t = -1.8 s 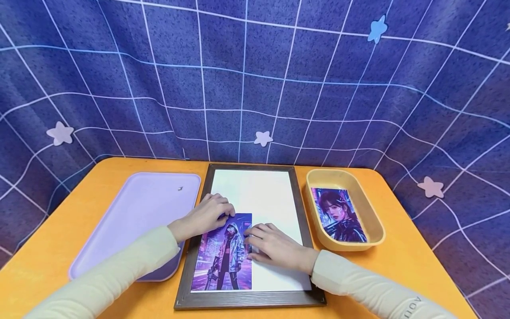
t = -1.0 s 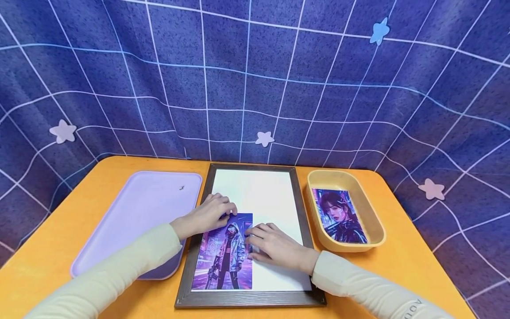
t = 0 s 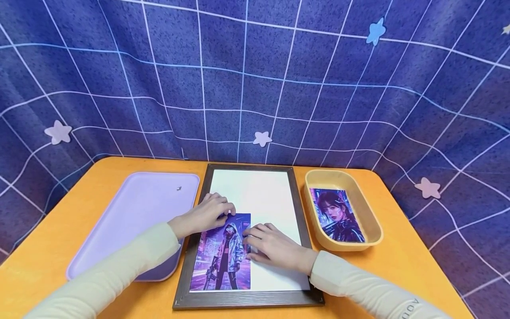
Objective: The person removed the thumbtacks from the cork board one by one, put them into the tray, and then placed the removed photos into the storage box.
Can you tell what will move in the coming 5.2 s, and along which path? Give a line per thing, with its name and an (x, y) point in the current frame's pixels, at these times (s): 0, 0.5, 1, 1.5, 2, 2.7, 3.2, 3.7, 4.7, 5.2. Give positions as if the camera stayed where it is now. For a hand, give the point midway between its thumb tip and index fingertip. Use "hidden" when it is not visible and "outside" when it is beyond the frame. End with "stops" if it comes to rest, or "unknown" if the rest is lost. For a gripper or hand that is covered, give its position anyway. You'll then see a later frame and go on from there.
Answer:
left hand: (224, 218) (224, 217) (224, 217) (224, 215) (222, 214) (204, 203) (183, 196) (171, 197) (173, 197) (187, 196)

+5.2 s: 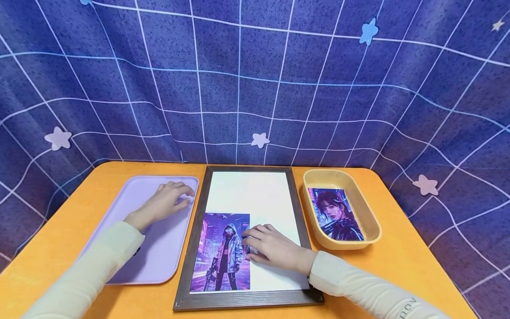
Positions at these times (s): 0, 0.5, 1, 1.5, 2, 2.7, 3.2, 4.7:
left hand: (186, 198) (200, 205) (205, 213) (208, 218) stops

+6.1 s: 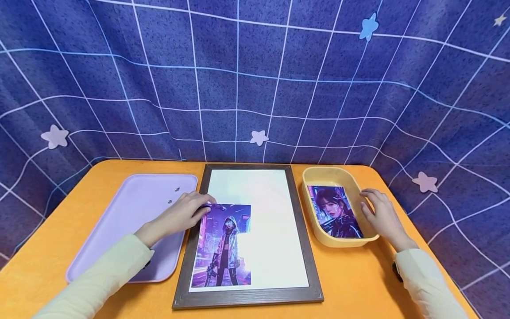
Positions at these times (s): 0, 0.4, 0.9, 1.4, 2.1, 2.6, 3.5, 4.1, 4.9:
photo of hooded figure in neon city: (223, 245) (225, 242) (229, 233) (237, 222) (257, 202) (280, 189) (325, 184) (335, 190) (331, 188)
left hand: (207, 207) (210, 202) (216, 194) (222, 183) (238, 166) (258, 153) (296, 152) (304, 159) (302, 158)

